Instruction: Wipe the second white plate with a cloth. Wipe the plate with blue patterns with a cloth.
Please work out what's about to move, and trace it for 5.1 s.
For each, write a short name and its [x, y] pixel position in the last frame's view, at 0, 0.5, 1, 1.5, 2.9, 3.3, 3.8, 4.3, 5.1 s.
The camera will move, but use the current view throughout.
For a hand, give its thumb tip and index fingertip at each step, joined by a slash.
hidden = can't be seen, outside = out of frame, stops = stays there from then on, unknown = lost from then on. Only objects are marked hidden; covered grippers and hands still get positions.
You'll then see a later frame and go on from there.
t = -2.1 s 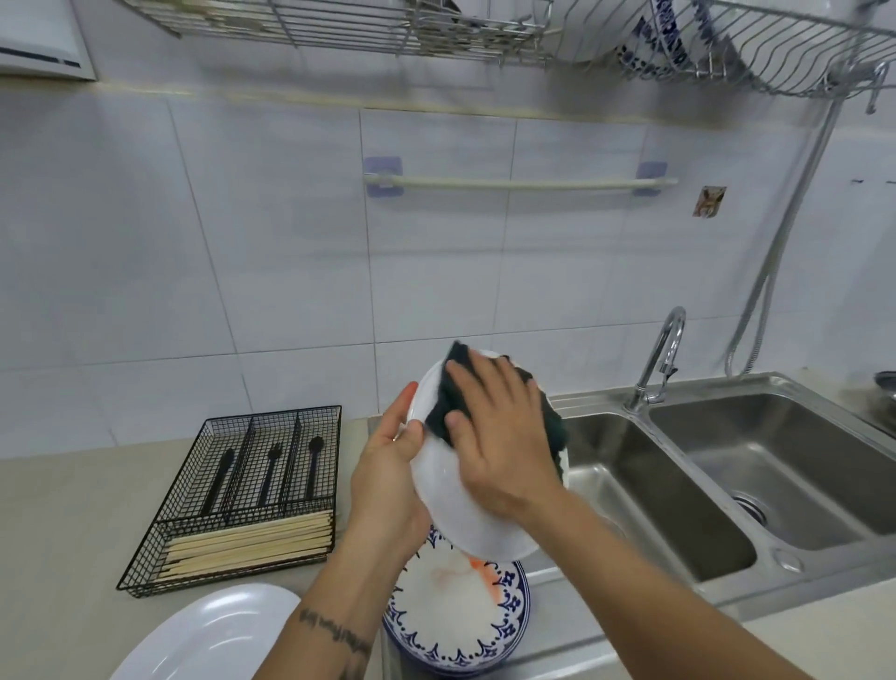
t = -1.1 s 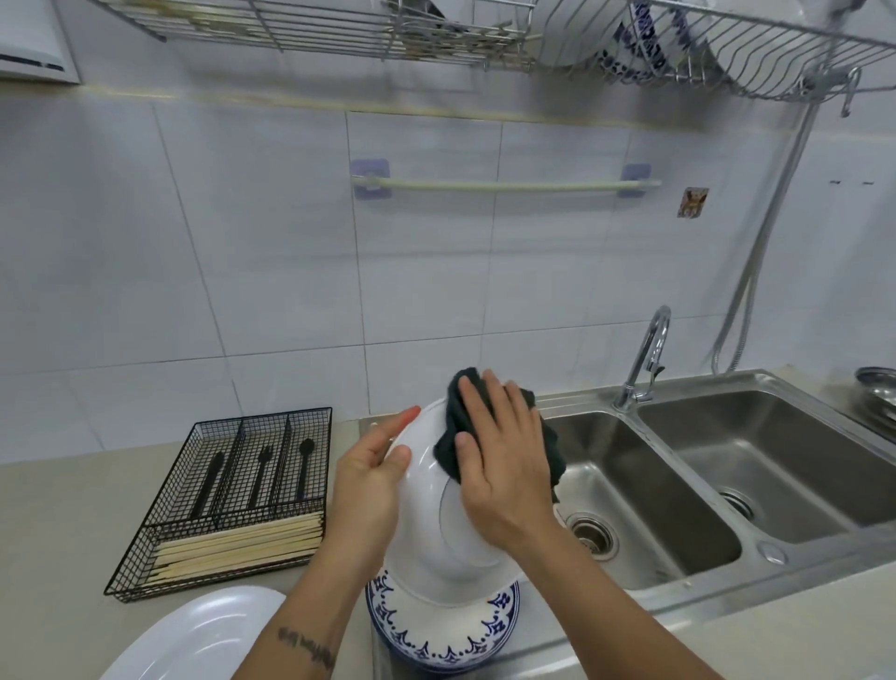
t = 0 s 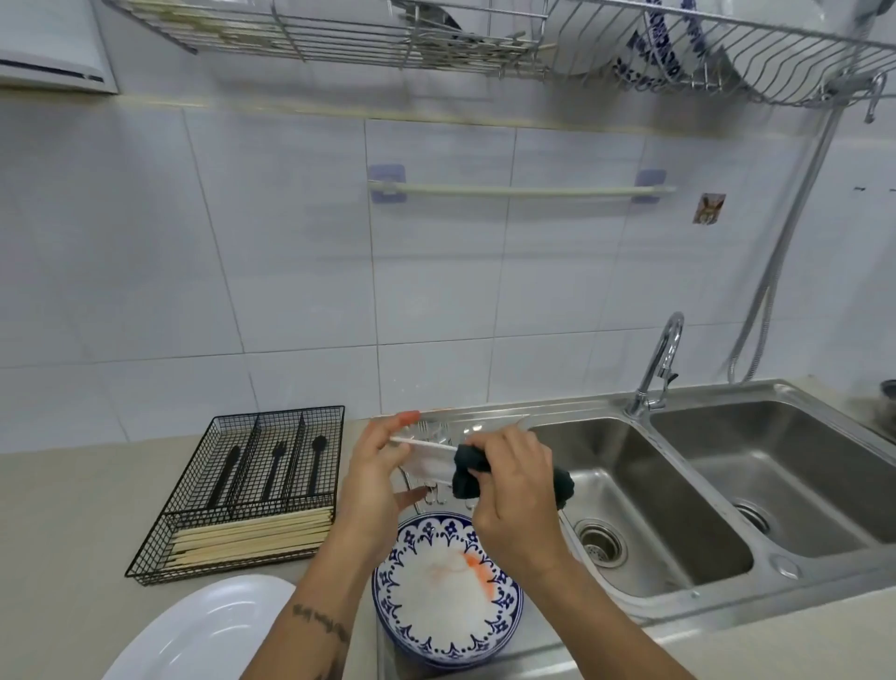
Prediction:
small white plate: [445, 456] [440, 475] [485, 462] [473, 504] [232, 670] [233, 670] [234, 608] stops
dark green cloth: [504, 474] [478, 471] [514, 477] [536, 467] [278, 558] [287, 576] [378, 537] [521, 541] [558, 538]
blue-patterned plate: [448, 587] [448, 587] [448, 587] [448, 587] [448, 587] [448, 587] [448, 587] [446, 586] [454, 568]
left hand: [410, 445]/[425, 416] [389, 453]/[378, 400] [436, 432]/[438, 397] [444, 454]/[444, 423] outside/[55, 668] outside [202, 619]/[198, 566] [394, 581]/[373, 543] [386, 550]/[379, 511]
right hand: [489, 475]/[465, 451] [480, 461]/[463, 442] [482, 499]/[469, 450] [516, 487]/[504, 441] [282, 544]/[260, 495] [289, 561]/[267, 513] [386, 524]/[362, 479] [527, 529]/[499, 492] [557, 524]/[528, 496]

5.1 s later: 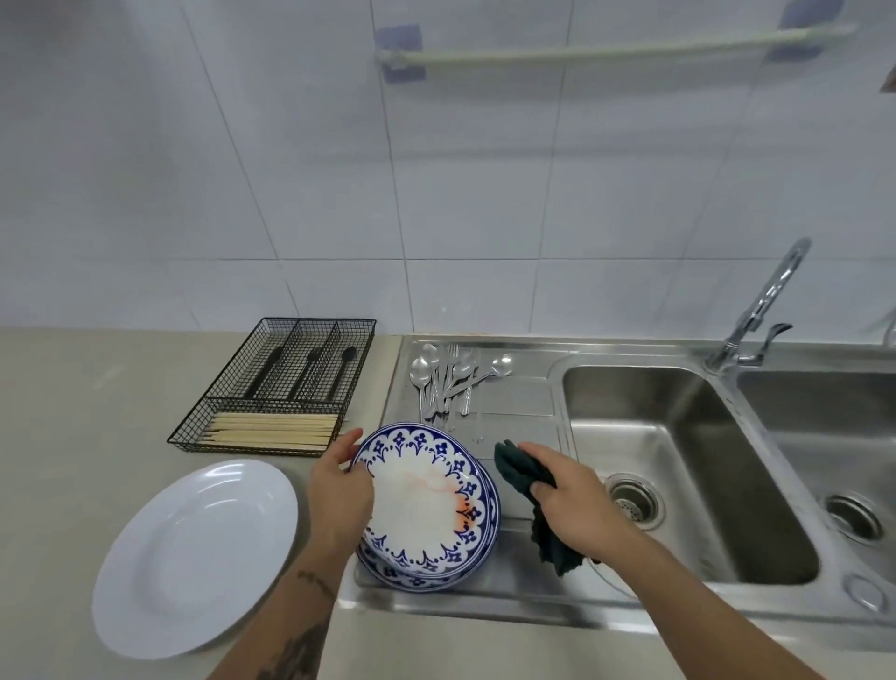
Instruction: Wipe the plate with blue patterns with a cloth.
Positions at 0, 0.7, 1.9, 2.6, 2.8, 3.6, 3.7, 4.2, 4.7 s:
dark green cloth: [535, 498] [667, 405] [673, 356] [508, 355] [482, 376] [374, 403] [379, 385] [368, 405] [420, 376]
blue-patterned plate: [420, 499] [578, 383] [652, 395] [486, 383] [446, 393] [388, 383] [402, 385] [369, 374] [370, 381]
left hand: [358, 468]/[360, 430] [519, 347]/[544, 312] [588, 358]/[604, 325] [443, 341]/[450, 311] [397, 348]/[403, 320] [339, 341]/[337, 313] [347, 344]/[349, 314] [321, 327]/[322, 301] [333, 337]/[330, 304]
right hand: [538, 482]/[511, 446] [675, 403]/[655, 358] [686, 387]/[687, 335] [502, 389]/[531, 339] [440, 399]/[472, 347] [332, 423]/[337, 378] [339, 401]/[340, 356] [335, 426]/[340, 372] [404, 412]/[415, 355]

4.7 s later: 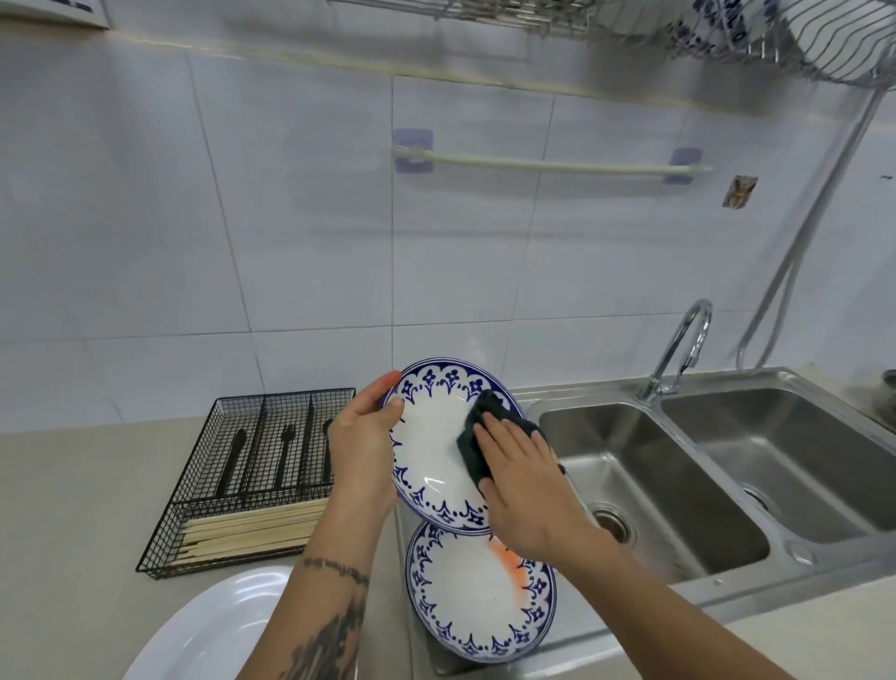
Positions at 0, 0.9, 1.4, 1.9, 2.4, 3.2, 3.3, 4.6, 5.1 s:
dark green cloth: [490, 435] [479, 444] [436, 428] [456, 433] [491, 436] [466, 455] [477, 455] [532, 420] [550, 413]
blue-patterned plate: [455, 446] [448, 468] [452, 464] [449, 466] [437, 454] [440, 429] [453, 442] [500, 442] [494, 409]
left hand: [407, 407]/[405, 374] [399, 430]/[394, 403] [397, 426]/[395, 397] [396, 425]/[394, 398] [385, 417]/[381, 392] [378, 429]/[372, 409] [381, 433]/[386, 422] [453, 403]/[460, 373] [434, 382]/[429, 358]
right hand: [482, 472]/[478, 415] [466, 482]/[464, 434] [420, 465]/[407, 411] [424, 463]/[415, 412] [474, 467]/[459, 434] [484, 491]/[464, 464] [495, 489]/[476, 464] [544, 381]/[532, 345] [561, 401]/[581, 369]

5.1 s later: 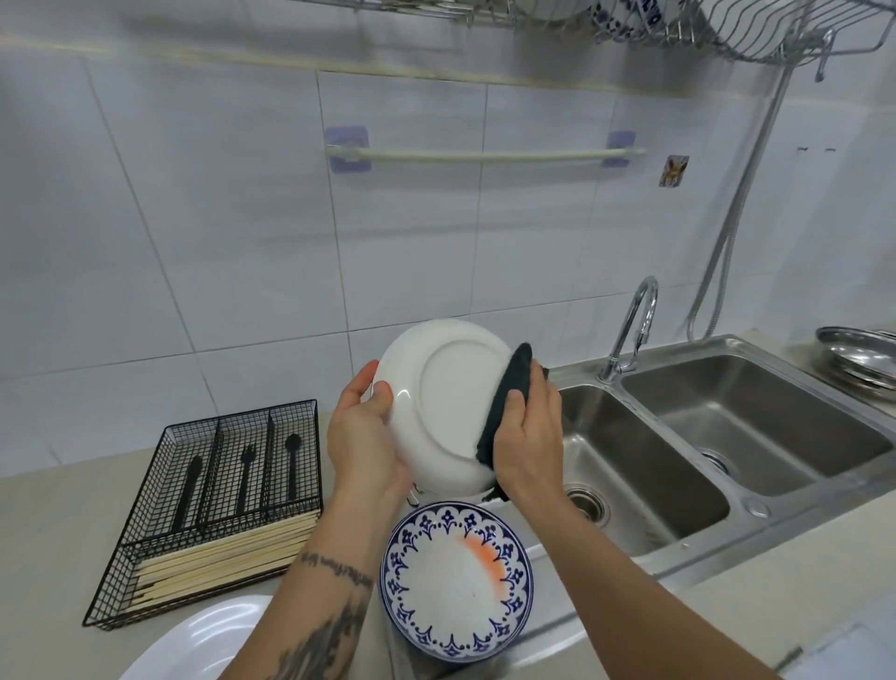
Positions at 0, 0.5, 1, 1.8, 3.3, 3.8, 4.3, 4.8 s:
dark green cloth: [508, 404] [455, 407] [469, 399] [465, 435] [460, 427] [465, 434] [519, 456] [512, 398]
blue-patterned plate: [451, 407] [442, 440] [449, 414] [441, 447] [419, 409] [429, 410] [449, 431] [517, 423]
left hand: [387, 386]/[380, 362] [393, 410]/[388, 380] [397, 379]/[392, 355] [405, 408]/[401, 375] [416, 391]/[421, 356] [401, 410]/[403, 398] [409, 420]/[383, 376] [469, 399]/[455, 370]
right hand: [517, 391]/[534, 357] [425, 380]/[423, 337] [462, 349]/[459, 312] [448, 346]/[435, 349] [444, 373]/[434, 329] [458, 432]/[463, 414] [493, 399]/[484, 381] [499, 428]/[494, 376]

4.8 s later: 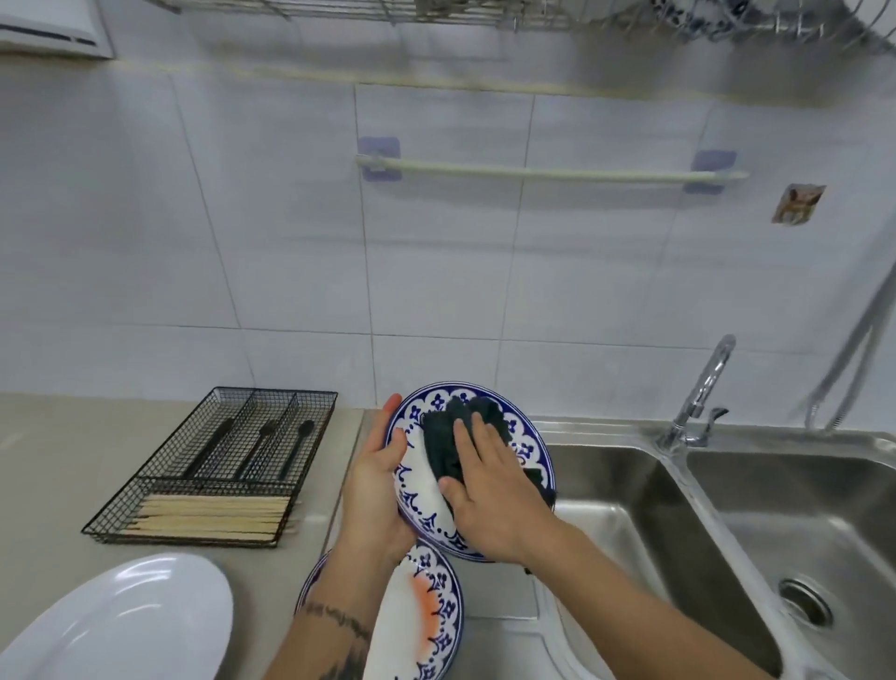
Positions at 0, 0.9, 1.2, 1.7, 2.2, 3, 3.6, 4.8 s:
dark green cloth: [469, 442] [261, 530] [197, 550] [187, 557] [274, 548] [538, 574] [670, 574] [633, 472]
blue-patterned plate: [466, 471] [92, 642] [77, 670] [92, 666] [139, 614] stops
blue-patterned plate: [395, 614] [395, 614] [395, 614] [395, 614] [395, 614] [388, 617] [509, 550] [598, 520]
left hand: [410, 431]/[408, 396] outside outside outside outside/[26, 614] [316, 612]/[327, 559] [454, 516]/[479, 472] [553, 472]/[565, 444]
right hand: [441, 471]/[458, 412] [255, 512]/[234, 490] [190, 528]/[175, 506] [176, 537]/[164, 512] [265, 521]/[259, 497] [520, 545]/[519, 544] [666, 550]/[652, 508] [637, 498]/[632, 441]

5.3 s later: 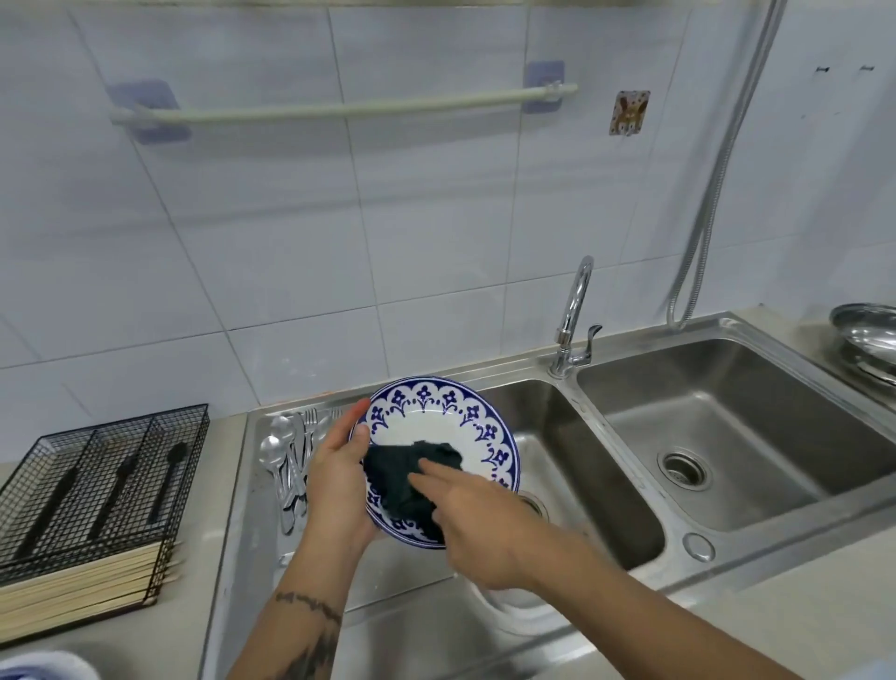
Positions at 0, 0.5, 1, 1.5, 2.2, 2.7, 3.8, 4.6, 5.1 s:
dark green cloth: [410, 480] [344, 529] [323, 547] [272, 548] [235, 534] [224, 555] [240, 584] [284, 570] [165, 649]
blue-patterned plate: [440, 461] [293, 534] [260, 550] [268, 576] [263, 566] [258, 549] [191, 538] [168, 520] [185, 516]
left hand: [365, 429]/[374, 402] [258, 474]/[267, 444] [224, 487]/[232, 458] [234, 498]/[249, 467] [220, 500]/[234, 472] [212, 487]/[221, 460] [162, 475]/[152, 452] [150, 453]/[137, 423] [148, 466]/[133, 443]
right hand: [442, 517]/[408, 460] [345, 531]/[328, 472] [331, 527]/[316, 468] [287, 582]/[251, 503] [262, 570]/[215, 502] [238, 602]/[190, 523] [276, 604]/[235, 584] [278, 571]/[263, 536] [162, 621]/[141, 586]

